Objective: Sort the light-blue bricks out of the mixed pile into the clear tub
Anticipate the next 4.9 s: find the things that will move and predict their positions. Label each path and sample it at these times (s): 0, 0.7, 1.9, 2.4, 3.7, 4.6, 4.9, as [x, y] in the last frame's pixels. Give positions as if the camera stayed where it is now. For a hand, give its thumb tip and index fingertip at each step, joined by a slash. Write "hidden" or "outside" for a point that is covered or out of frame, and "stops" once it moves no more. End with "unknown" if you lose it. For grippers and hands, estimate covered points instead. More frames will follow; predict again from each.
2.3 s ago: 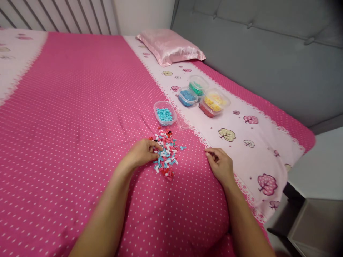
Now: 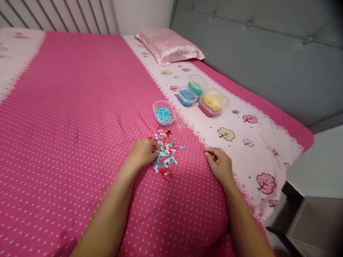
left hand: [155, 153]/[158, 152] [155, 139]/[151, 135] [151, 155]/[152, 159] [157, 145]/[156, 142] unknown

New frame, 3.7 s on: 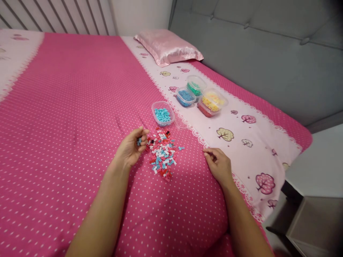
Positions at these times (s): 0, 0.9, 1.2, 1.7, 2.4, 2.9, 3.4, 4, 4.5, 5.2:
handful of light-blue bricks: hidden hidden hidden hidden hidden [141, 141] [149, 151] hidden hidden hidden

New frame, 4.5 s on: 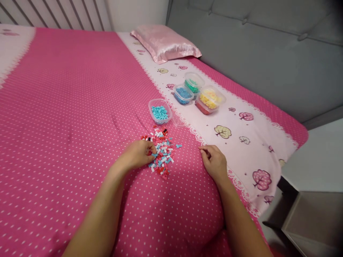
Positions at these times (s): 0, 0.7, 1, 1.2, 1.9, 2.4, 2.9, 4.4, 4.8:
left hand: [152, 157]/[153, 157] [156, 157]/[156, 156] [154, 158]/[156, 157] [156, 155]/[156, 152] [142, 133]/[147, 134] [156, 157]/[158, 155] [160, 153]/[159, 150] [150, 158]/[152, 160] [152, 143]/[152, 142]

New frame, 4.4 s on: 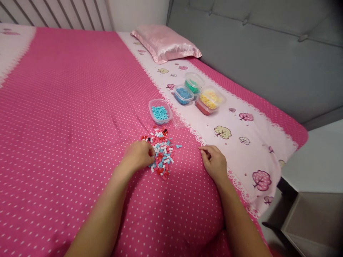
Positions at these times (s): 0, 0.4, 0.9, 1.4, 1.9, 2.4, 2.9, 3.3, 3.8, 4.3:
handful of light-blue bricks: hidden hidden [139, 143] [142, 149] [144, 154] [133, 145] [139, 144] [145, 156] [146, 152] [135, 146]
left hand: [150, 158]/[152, 160] [152, 144]/[153, 142] [145, 132]/[151, 135] [146, 163]/[154, 161] [150, 162]/[153, 163] [145, 138]/[145, 133] [157, 146]/[155, 148] [149, 165]/[156, 163] [154, 159]/[153, 161] [150, 139]/[148, 138]

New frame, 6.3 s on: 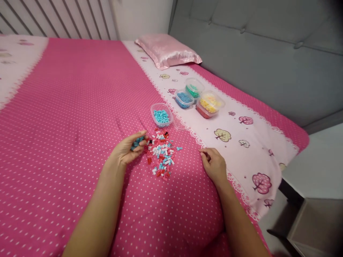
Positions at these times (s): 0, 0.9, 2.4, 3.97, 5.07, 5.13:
pile of mixed red, white and blue bricks: [162, 153] [162, 153] [157, 154] [147, 144] [152, 149] [149, 146]
handful of light-blue bricks: [138, 142] [145, 114] hidden hidden hidden hidden
left hand: [144, 134]/[144, 134] [139, 106]/[146, 101] unknown
right hand: [203, 153]/[199, 151] [206, 152]/[200, 150] [153, 182]/[167, 142] [154, 123]/[150, 122] [160, 131]/[157, 131] [158, 129]/[154, 130]

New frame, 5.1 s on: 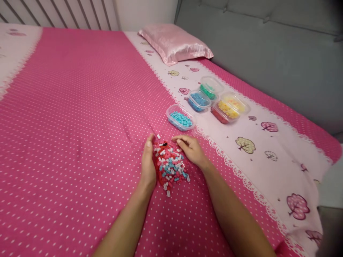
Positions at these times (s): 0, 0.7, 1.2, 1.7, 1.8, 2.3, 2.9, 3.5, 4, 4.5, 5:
single light-blue brick: hidden hidden hidden hidden hidden hidden [176, 144] [158, 151] stops
left hand: [143, 140]/[152, 135] [171, 151]/[169, 142] [164, 155]/[166, 151] [158, 151]/[157, 138] [151, 149]/[161, 135] [139, 144]/[156, 134] [138, 145]/[155, 135] stops
right hand: [176, 139]/[170, 139] [175, 148]/[171, 142] [181, 144]/[176, 144] [178, 150]/[173, 146] [178, 150]/[173, 146] [178, 149]/[174, 146] [176, 145]/[172, 142] [174, 143]/[167, 138] [175, 147]/[171, 144] [175, 147]/[167, 145] [173, 145]/[168, 143]

